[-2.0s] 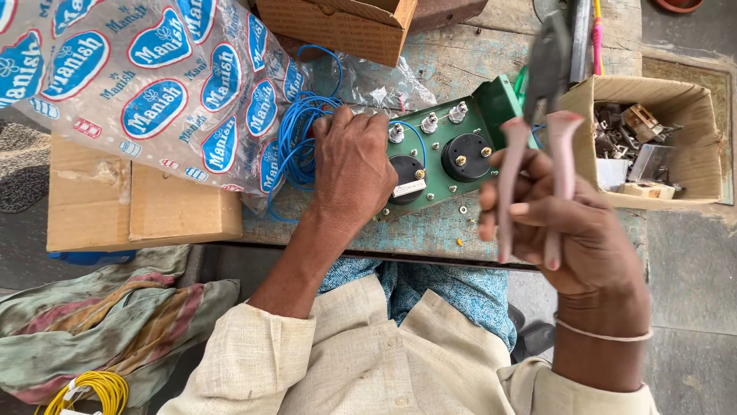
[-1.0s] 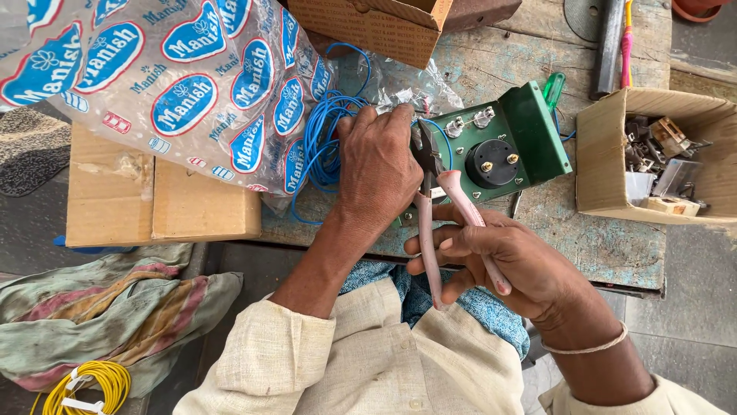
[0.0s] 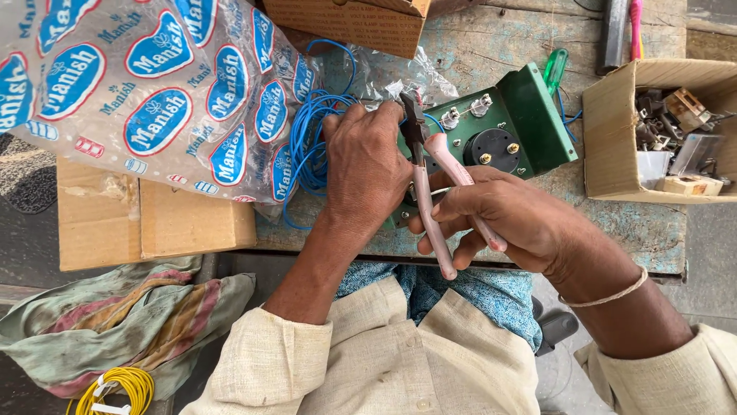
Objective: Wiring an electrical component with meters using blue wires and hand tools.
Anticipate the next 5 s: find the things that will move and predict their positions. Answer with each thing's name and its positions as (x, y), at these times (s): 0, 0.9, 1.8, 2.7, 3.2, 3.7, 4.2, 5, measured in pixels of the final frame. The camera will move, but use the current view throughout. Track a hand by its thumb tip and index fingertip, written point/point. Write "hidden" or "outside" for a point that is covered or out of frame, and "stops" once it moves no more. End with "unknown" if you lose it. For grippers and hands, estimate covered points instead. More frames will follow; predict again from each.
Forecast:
pink-handled pliers: (427, 159) (427, 165) (426, 167) (429, 169) (427, 172) (459, 178) (510, 160) (463, 177)
short blue wire: (434, 120) (432, 123) (437, 132) (438, 127) (437, 125) (405, 125) (428, 140) (420, 141)
left hand: (398, 143)/(401, 120) (408, 142)/(398, 125) (402, 136)/(400, 127) (403, 128)/(400, 123) (400, 128)/(401, 120) (403, 126)/(403, 124) (394, 138)/(413, 135) (415, 157)/(418, 156)
right hand: (442, 207)/(416, 192) (446, 215)/(432, 202) (434, 208)/(419, 195) (425, 215)/(418, 208) (414, 225)/(416, 211) (465, 235)/(433, 185) (507, 242)/(473, 170) (464, 256)/(462, 192)

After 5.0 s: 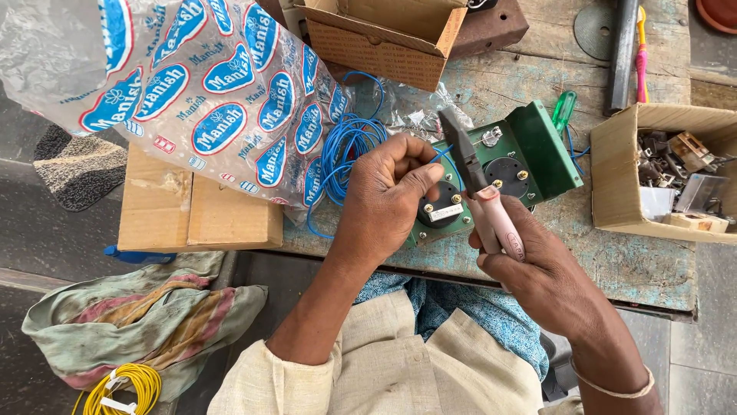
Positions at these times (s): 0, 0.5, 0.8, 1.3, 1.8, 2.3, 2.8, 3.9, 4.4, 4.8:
pink-handled pliers: (480, 190) (469, 198) (470, 198) (474, 197) (465, 197) (463, 197) (461, 198) (503, 176) (516, 195) (511, 185)
short blue wire: (444, 153) (439, 154) (439, 152) (444, 155) (441, 151) (458, 141) (459, 143) (453, 144) (469, 157) (467, 158)
left hand: (439, 168)/(441, 167) (431, 159)/(447, 165) (431, 158)/(446, 164) (435, 166)/(452, 167) (434, 160)/(439, 157) (434, 156)/(435, 154) (433, 148)/(428, 175) (413, 134)/(394, 170) (455, 150)/(466, 162) (452, 157)/(458, 164)
right hand: (480, 262)/(478, 204) (476, 267)/(465, 200) (467, 259)/(469, 200) (480, 265)/(466, 201) (466, 261)/(466, 206) (463, 261)/(462, 208) (462, 257)/(455, 216) (528, 76)/(524, 108) (497, 120)/(530, 123) (477, 123)/(516, 110)

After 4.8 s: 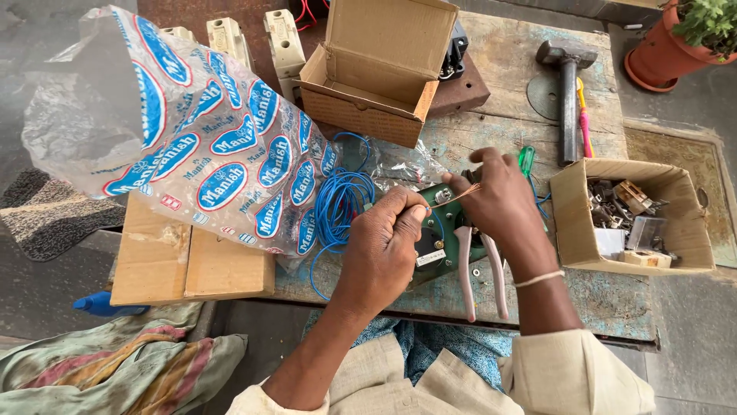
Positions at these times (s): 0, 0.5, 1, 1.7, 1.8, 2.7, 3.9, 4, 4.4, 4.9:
left hand: (422, 209)/(427, 215) (422, 202)/(426, 204) (420, 207)/(421, 211) (427, 210)/(427, 212) (426, 209)/(426, 211) (427, 212)/(424, 210) (422, 202)/(421, 201) (422, 201)/(421, 200) (414, 200)/(415, 200) (412, 196)/(412, 198)
right hand: (442, 177)/(474, 165) (441, 214)/(444, 193) (514, 201)/(482, 214) (498, 198)/(457, 205) (486, 203)/(491, 185) (468, 222)/(454, 233) (458, 216)/(464, 224) (477, 211)/(461, 234) (452, 217)/(467, 214) (454, 221)/(481, 206)

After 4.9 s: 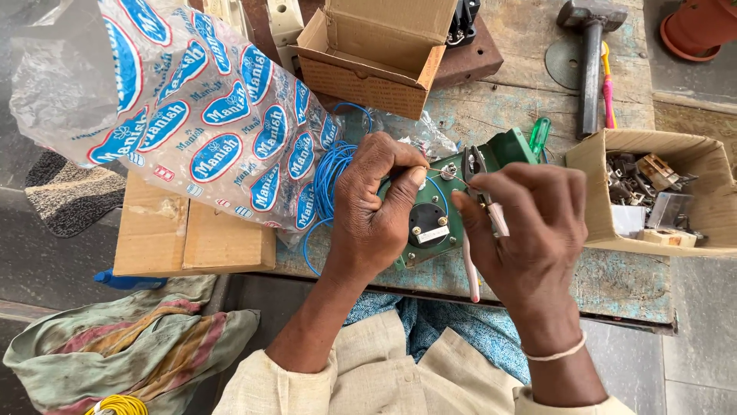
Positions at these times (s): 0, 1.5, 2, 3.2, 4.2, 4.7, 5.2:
short blue wire: (438, 187) (441, 186) (441, 185) (446, 199) (447, 203) (452, 203) (455, 198)
left hand: (422, 169)/(422, 170) (422, 172)/(423, 173) (423, 173)/(423, 174) (439, 189)/(437, 191) (443, 196)/(439, 199) (451, 199)/(449, 201) (451, 197)/(449, 199)
right hand: (467, 195)/(498, 180) (465, 199)/(486, 190) (514, 186)/(488, 196) (447, 202)/(453, 205) (501, 194)/(478, 206) (485, 200)/(457, 214) (488, 192)/(476, 215)

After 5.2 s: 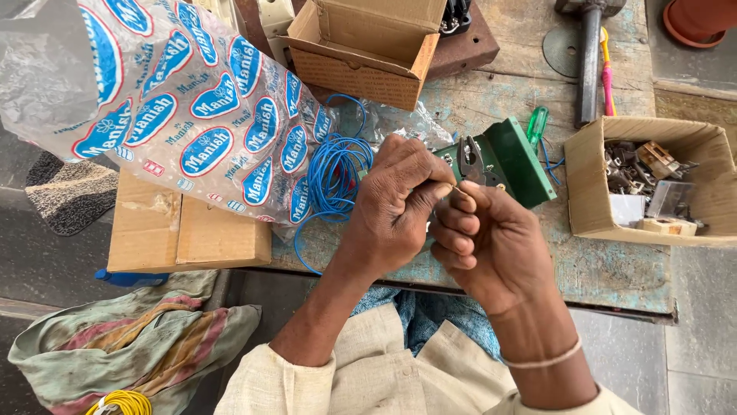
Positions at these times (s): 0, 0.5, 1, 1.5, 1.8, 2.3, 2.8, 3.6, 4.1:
left hand: (449, 187)/(447, 189) (448, 189)/(443, 189) (444, 193)/(440, 194) (445, 193)/(440, 194) (450, 197)/(446, 198) (450, 202)/(447, 201) (443, 196)/(439, 194) (448, 197)/(446, 197) (445, 204)/(453, 183)
right hand: (488, 181)/(476, 205) (465, 193)/(472, 191) (475, 196)/(485, 191) (473, 196)/(493, 180) (479, 202)/(467, 207) (475, 206)/(485, 206) (515, 198)/(518, 192) (457, 204)/(467, 195) (479, 184)/(466, 194)

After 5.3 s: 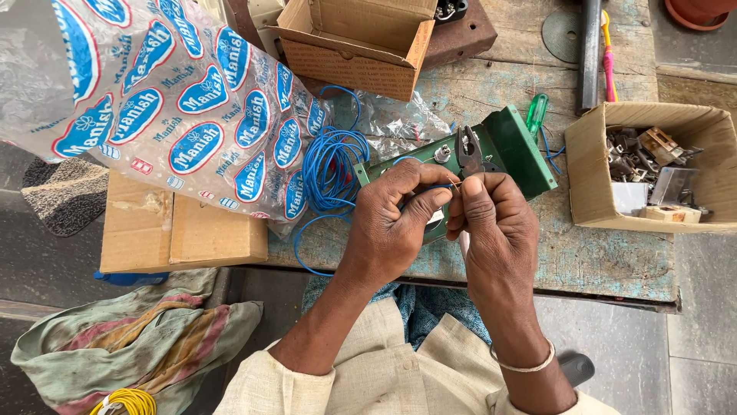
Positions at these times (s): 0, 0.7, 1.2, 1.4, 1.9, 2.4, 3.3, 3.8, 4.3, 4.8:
short blue wire: (440, 187) (446, 178) (445, 177) (441, 181) (444, 186) (442, 194) (425, 163) (418, 160) stops
left hand: (448, 191)/(451, 184) (440, 177)/(440, 177) (440, 179)/(441, 179) (439, 179)/(441, 183) (436, 177)/(440, 184) (436, 186)/(435, 188) (444, 202)/(445, 190) (446, 210)/(452, 183) (442, 191)/(437, 212) (441, 198)/(446, 180)
right hand: (470, 186)/(456, 197) (451, 190)/(453, 185) (450, 188)/(453, 185) (443, 192)/(453, 189) (459, 192)/(452, 187) (462, 189)/(448, 202) (452, 204)/(457, 196) (460, 196)/(458, 197) (447, 205)/(453, 196) (456, 196)/(458, 196)

